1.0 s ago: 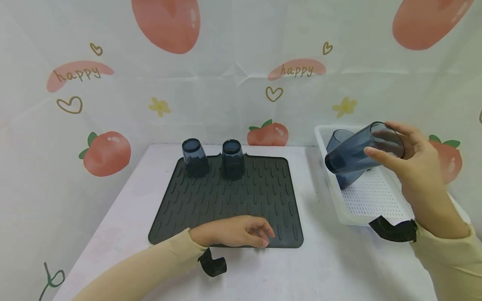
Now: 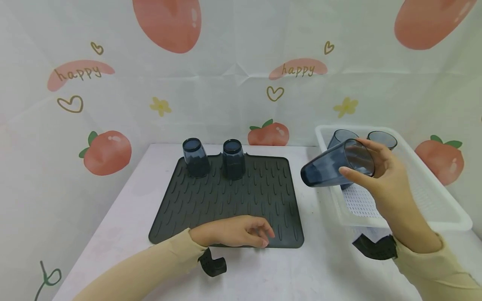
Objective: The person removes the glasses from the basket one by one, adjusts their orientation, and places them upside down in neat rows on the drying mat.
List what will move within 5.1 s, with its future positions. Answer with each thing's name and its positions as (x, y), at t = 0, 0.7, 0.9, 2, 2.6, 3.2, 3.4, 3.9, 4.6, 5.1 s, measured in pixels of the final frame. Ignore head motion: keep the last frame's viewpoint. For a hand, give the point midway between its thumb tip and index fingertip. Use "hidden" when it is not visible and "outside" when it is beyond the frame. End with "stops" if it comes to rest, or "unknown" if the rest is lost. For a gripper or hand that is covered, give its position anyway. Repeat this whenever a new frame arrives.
translucent blue glass: (337, 164) (322, 176) (318, 181) (308, 188) (304, 191) (301, 190) (300, 190) (300, 191) (297, 189) (288, 187)
left hand: (268, 244) (267, 242) (267, 240) (269, 197) (278, 200) (280, 199) (281, 200) (282, 200) (279, 197) (270, 189)
right hand: (350, 156) (333, 169) (328, 173) (318, 181) (314, 183) (311, 182) stops

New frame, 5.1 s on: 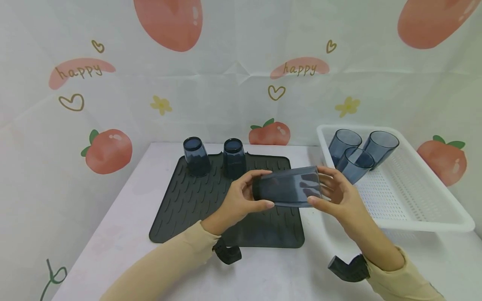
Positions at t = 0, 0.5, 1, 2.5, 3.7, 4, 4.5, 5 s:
translucent blue glass: (288, 187) (282, 188) (273, 193) (264, 187) (270, 168) (273, 163) (276, 160) (275, 158)
left hand: (271, 188) (262, 183) (258, 181) (254, 174) (267, 157) (272, 151) (277, 147) (277, 146)
right hand: (310, 183) (303, 190) (299, 194) (280, 238) (277, 246) stops

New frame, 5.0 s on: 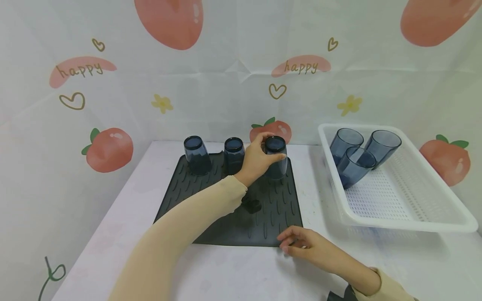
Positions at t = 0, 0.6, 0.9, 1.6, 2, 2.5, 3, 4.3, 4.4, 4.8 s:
left hand: (278, 145) (276, 147) (277, 148) (277, 150) (277, 150) (277, 149) (276, 147) (262, 148) (261, 152) (264, 173)

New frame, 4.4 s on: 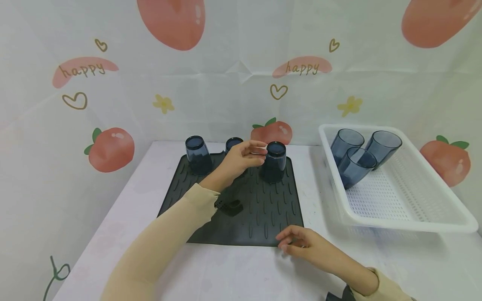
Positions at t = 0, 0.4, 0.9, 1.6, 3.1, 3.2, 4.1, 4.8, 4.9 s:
left hand: (263, 153) (265, 173) (266, 201) (262, 222) (262, 227) stops
right hand: (278, 246) (277, 246) (277, 245) (277, 244) (369, 157) (383, 144) (384, 126) (365, 144) (365, 146)

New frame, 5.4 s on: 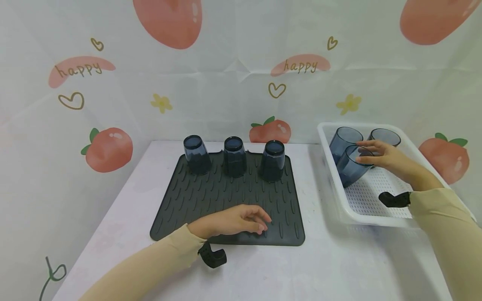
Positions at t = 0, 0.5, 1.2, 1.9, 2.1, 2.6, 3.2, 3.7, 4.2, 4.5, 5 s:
translucent blue glass: (355, 166) (355, 165) (356, 165) (356, 167) (357, 169) (363, 165) (371, 154) (367, 148) (354, 149) (343, 153) (331, 164)
right hand: (358, 151) (356, 154) (354, 158) (355, 159) (355, 160) (363, 156) (379, 144) (379, 139) (369, 142) (358, 145) (344, 157)

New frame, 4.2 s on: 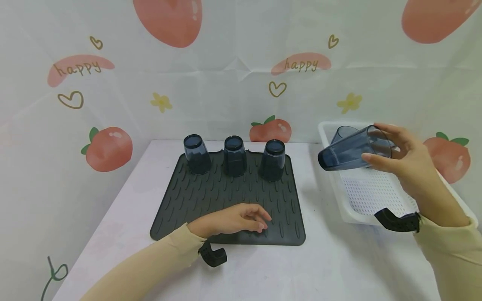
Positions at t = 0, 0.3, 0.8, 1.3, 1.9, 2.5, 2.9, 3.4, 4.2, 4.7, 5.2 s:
translucent blue glass: (355, 150) (344, 154) (332, 164) (321, 173) (308, 180) (300, 184) (295, 186) (292, 187) (291, 187) stops
left hand: (264, 225) (264, 225) (263, 224) (264, 219) (264, 193) (268, 186) (272, 191) stops
right hand: (370, 141) (359, 145) (345, 156) (330, 165) (319, 172) (310, 176) (305, 178) (302, 179) stops

